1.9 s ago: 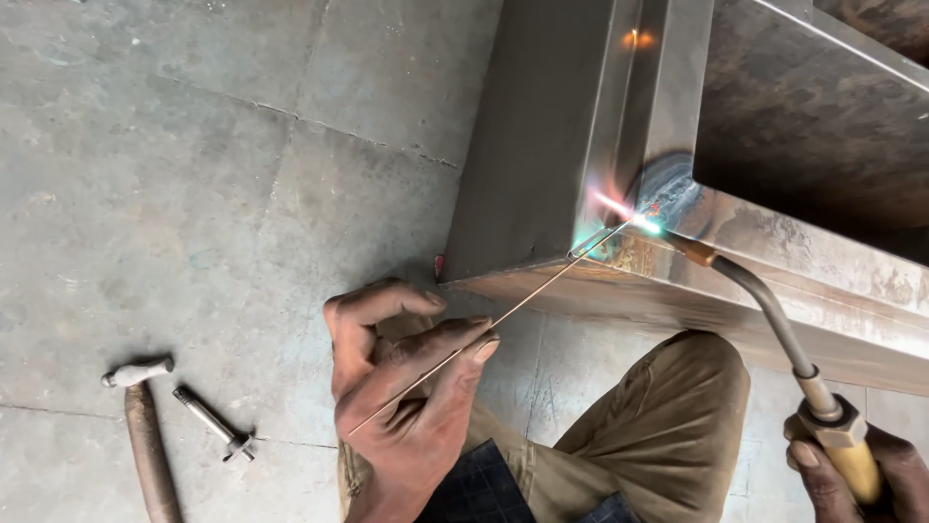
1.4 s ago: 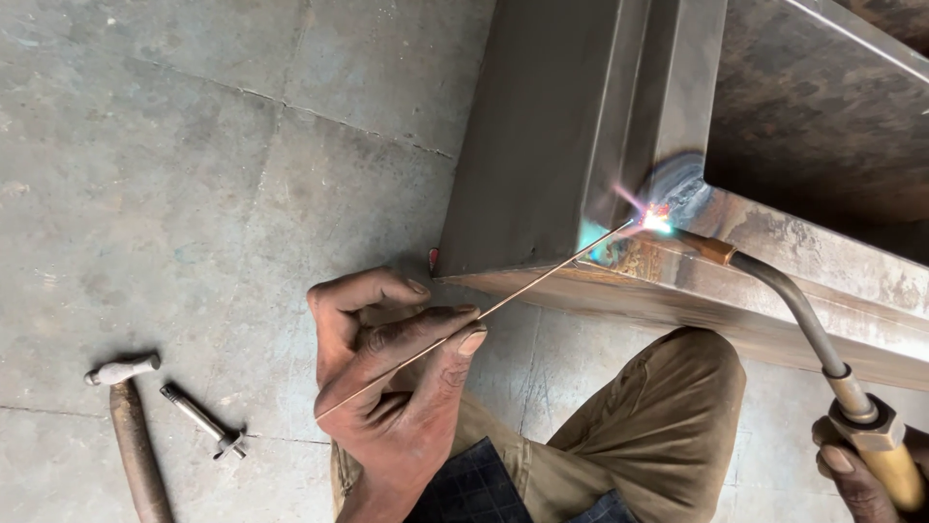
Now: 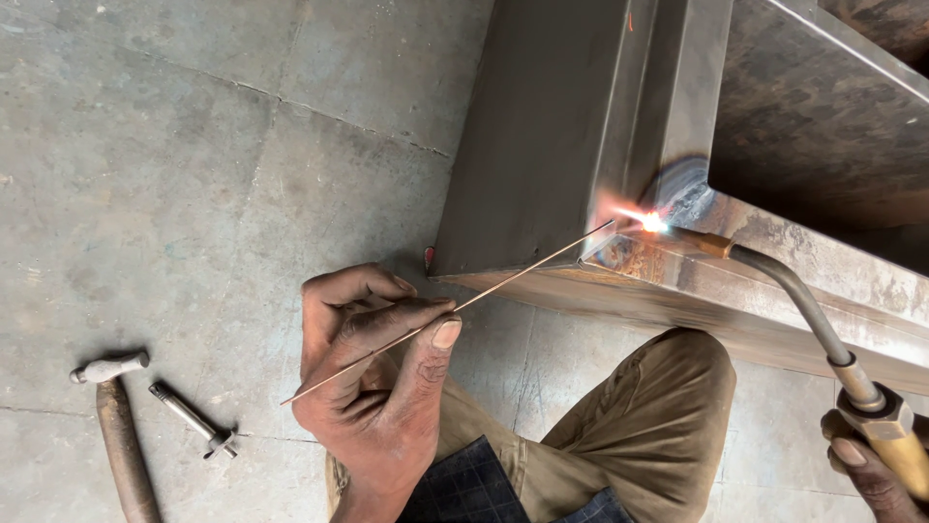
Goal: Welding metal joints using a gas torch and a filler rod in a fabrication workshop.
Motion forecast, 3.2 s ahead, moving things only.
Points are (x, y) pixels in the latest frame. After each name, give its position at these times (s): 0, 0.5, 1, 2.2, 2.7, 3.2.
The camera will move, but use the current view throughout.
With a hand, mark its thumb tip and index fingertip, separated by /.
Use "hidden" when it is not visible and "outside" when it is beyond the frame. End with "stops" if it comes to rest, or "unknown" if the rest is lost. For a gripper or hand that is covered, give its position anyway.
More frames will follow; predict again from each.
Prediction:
gas welding torch with brass handle: hidden (816, 341) (824, 339) (811, 383) (804, 372) (796, 359)
thin copper-colored filler rod: (449, 312) (458, 311) (460, 307) (480, 311) (486, 313) (475, 309)
left hand: (454, 320)/(437, 300) (466, 316)/(449, 298) (467, 313)/(451, 294) (484, 321)/(469, 294) (495, 325)/(476, 298) (486, 323)/(468, 294)

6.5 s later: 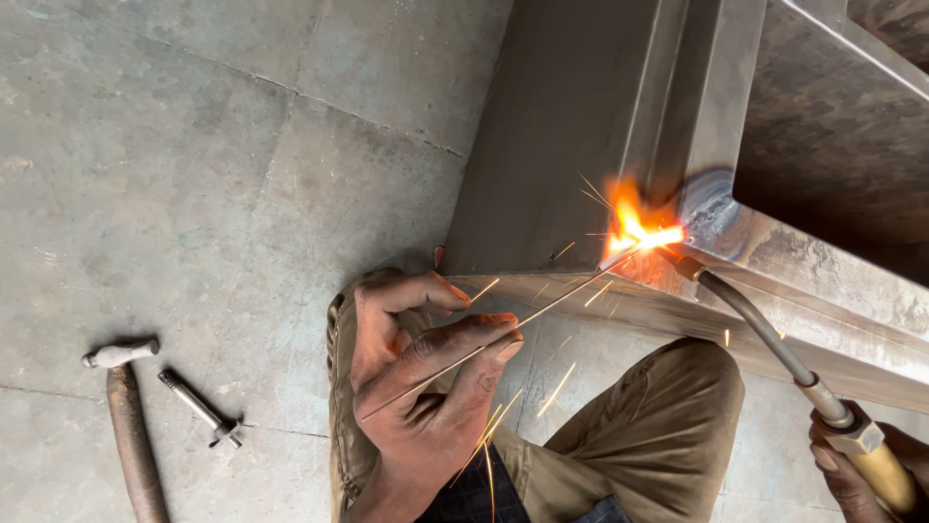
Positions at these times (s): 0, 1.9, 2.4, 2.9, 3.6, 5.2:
gas welding torch with brass handle: hidden (761, 381) (765, 372) (768, 366) (776, 352) (737, 388)
thin copper-colored filler rod: (501, 336) (490, 330) (484, 325) (482, 323) (490, 304) (495, 301)
left hand: (522, 343)/(502, 318) (505, 336)/(483, 314) (506, 328)/(483, 311) (461, 344)/(442, 328) (458, 338)/(440, 318) (421, 325)/(424, 315)

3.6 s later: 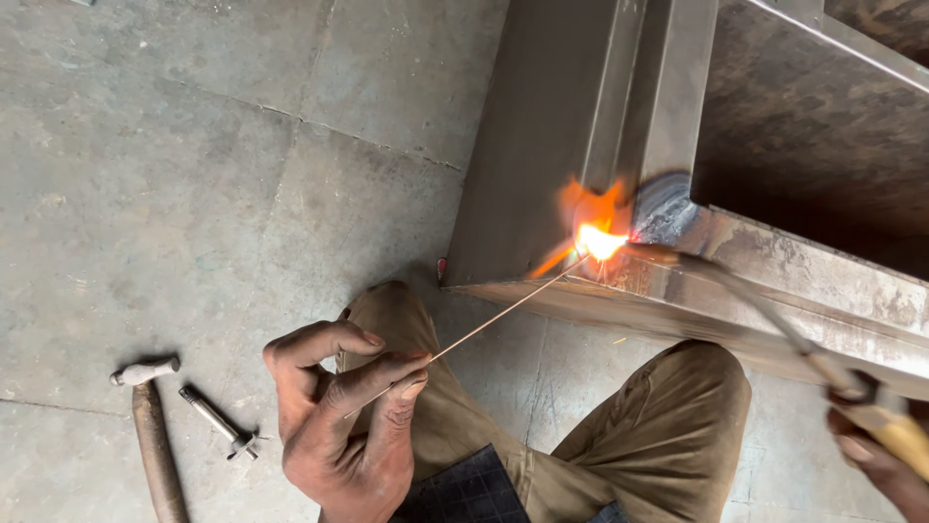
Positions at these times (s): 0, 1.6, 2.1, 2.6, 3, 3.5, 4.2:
gas welding torch with brass handle: (806, 349) (754, 392) (747, 384) (741, 376) (737, 371) (735, 374) (764, 373)
thin copper-colored filler rod: (464, 338) (480, 324) (467, 364) (480, 383) (499, 380) (496, 383) (489, 371)
left hand: (433, 372)/(413, 355) (405, 351)/(409, 341) (406, 401)/(393, 382) (469, 421)/(443, 395) (490, 419)/(461, 396) (491, 419)/(457, 397) (465, 404)/(439, 392)
right hand: (858, 406)/(834, 400) (797, 474)/(801, 446) unknown

